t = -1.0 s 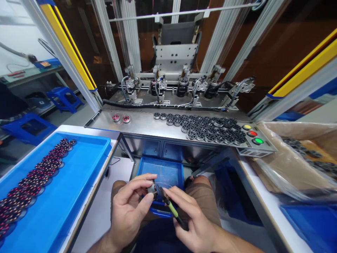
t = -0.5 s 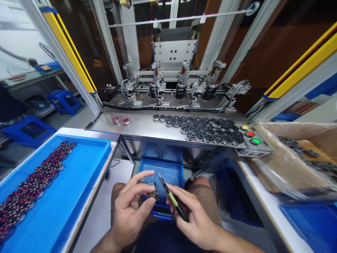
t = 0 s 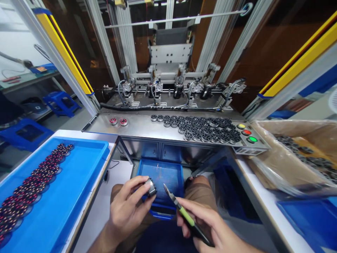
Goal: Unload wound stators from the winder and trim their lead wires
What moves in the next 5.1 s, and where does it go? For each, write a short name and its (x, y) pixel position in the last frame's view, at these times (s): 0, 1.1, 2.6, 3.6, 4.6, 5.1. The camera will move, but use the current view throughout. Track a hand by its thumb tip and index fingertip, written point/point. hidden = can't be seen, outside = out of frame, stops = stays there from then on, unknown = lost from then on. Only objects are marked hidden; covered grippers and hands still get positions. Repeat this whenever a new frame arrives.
green and black wire cutters: (185, 214) (177, 214) (154, 162) (136, 122) stops
wound stator with red coils: (151, 188) (150, 190) (129, 178) hidden hidden hidden
wound stator with red coils: (113, 121) (113, 121) (113, 121) (113, 121) (99, 118) (135, 181)
left hand: (148, 193)/(150, 182) (147, 194)/(144, 185) (129, 186)/(126, 169) (69, 154)/(64, 152) (104, 119)/(100, 115) (136, 185)/(119, 169)
right hand: (192, 232)/(173, 195) (185, 244)/(161, 198) (160, 172)/(148, 156) (140, 115)/(140, 114) (135, 113)/(138, 115) (137, 185)/(146, 188)

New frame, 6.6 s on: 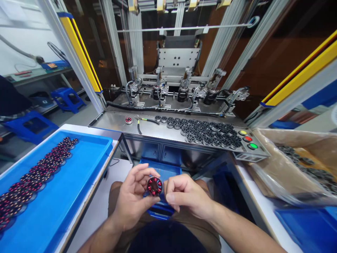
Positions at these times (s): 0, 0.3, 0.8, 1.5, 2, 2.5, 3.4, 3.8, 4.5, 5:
wound stator with red coils: (154, 186) (157, 184) (161, 184) (158, 189) (158, 187) (151, 184) (153, 192) (155, 194) (160, 190) (160, 186)
left hand: (158, 195)/(147, 165) (157, 192)/(149, 168) (162, 196)/(161, 173) (161, 192)/(160, 179) (159, 190)/(160, 178) (156, 190)/(153, 174) (155, 195)/(158, 181) (159, 199)/(160, 183) (168, 197)/(162, 178) (169, 198)/(159, 169)
right hand: (165, 197)/(172, 203) (172, 207)/(175, 192) (175, 180)/(179, 189) (169, 180)/(170, 189) (165, 178)/(166, 183) (164, 183)/(166, 189) (166, 190)/(164, 196) (169, 202)/(165, 189) (172, 197)/(168, 195) (172, 185)/(169, 191)

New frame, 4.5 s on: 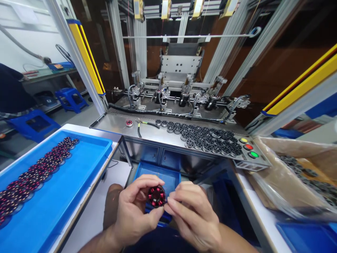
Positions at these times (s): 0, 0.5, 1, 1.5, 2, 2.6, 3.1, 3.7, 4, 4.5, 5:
wound stator with red coils: (156, 196) (157, 192) (157, 185) (157, 197) (157, 192) (157, 195) (158, 201) (158, 198) (158, 195) (159, 195) (158, 201)
left hand: (164, 204)/(159, 184) (165, 205)/(157, 174) (149, 192)/(159, 179) (148, 209)/(153, 182) (161, 207)/(152, 185) (159, 203)/(154, 186) (156, 207)/(156, 191) (152, 193)/(164, 202) (154, 203)/(163, 187) (159, 206)/(161, 182) (150, 183)/(166, 201)
right hand: (168, 204)/(164, 202) (169, 192)/(165, 198) (170, 187)/(167, 193) (168, 192)/(166, 198) (167, 188)/(167, 201) (162, 186)/(163, 198) (163, 188)/(164, 201) (168, 201)/(163, 205) (171, 203)/(166, 199) (170, 199)/(166, 196) (169, 193)/(164, 199)

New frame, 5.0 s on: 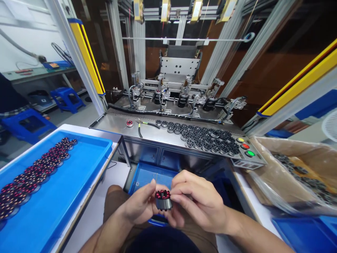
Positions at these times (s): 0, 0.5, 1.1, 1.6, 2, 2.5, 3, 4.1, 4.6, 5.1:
wound stator with red coils: (163, 200) (159, 196) (162, 193) (166, 185) (164, 176) (161, 176) (164, 182) (164, 189) (152, 195) (120, 184)
left hand: (154, 182)/(171, 200) (146, 183)/(159, 178) (147, 180)/(159, 176) (169, 197)/(160, 172) (164, 186)/(158, 173) (160, 188)/(154, 174) (163, 193)/(160, 171) (158, 192)/(168, 182) (150, 200)/(158, 189) (122, 189)/(119, 175)
right hand: (174, 191)/(170, 198) (171, 185)/(168, 193) (173, 180)/(172, 190) (177, 173)/(176, 183) (175, 174)/(176, 187) (175, 176)/(160, 185) (167, 187)/(168, 175) (174, 198)/(178, 199) (162, 198)/(167, 189) (140, 137)/(142, 129)

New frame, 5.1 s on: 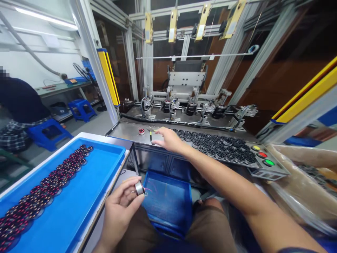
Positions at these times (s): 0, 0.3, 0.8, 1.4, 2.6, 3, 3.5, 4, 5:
green and black wire cutters: (151, 134) (152, 133) (159, 132) (186, 218) (183, 217) (181, 213) (180, 212) (189, 209) (189, 223)
wound stator with red coils: (140, 188) (133, 190) (138, 188) (164, 182) (164, 189) (163, 191) (164, 194) stops
left hand: (141, 194)/(138, 180) (131, 188)/(131, 184) (136, 185)/(137, 178) (167, 188)/(161, 173) (162, 190)/(163, 183) (162, 194)/(163, 187) (162, 198)/(163, 190) (161, 200)/(164, 185) (160, 201)/(161, 197)
right hand: (154, 144)/(155, 137) (146, 140)/(153, 130) (158, 132)/(157, 132) (188, 229)/(177, 197) (188, 223)/(174, 194) (187, 221)/(172, 193) (184, 219)/(170, 190) (196, 224)/(178, 191) (196, 248)/(176, 204)

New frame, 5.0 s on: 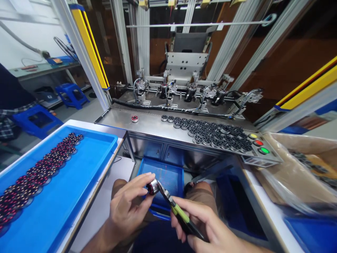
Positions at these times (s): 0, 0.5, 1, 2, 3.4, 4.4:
green and black wire cutters: (180, 212) (180, 209) (186, 195) (170, 166) (146, 118) (148, 117)
wound stator with red coils: (153, 187) (153, 186) (151, 184) (130, 186) hidden hidden
wound stator with red coils: (134, 118) (134, 118) (134, 118) (134, 118) (134, 118) (148, 167)
left hand: (150, 192)/(150, 191) (150, 190)/(151, 188) (147, 189)/(153, 183) (129, 196)/(124, 172) (132, 115)/(131, 113) (151, 175)/(133, 158)
right hand: (185, 237)/(166, 195) (186, 226)/(162, 194) (186, 210)/(173, 179) (168, 172)/(158, 159) (145, 121)/(148, 120) (161, 167)/(163, 174)

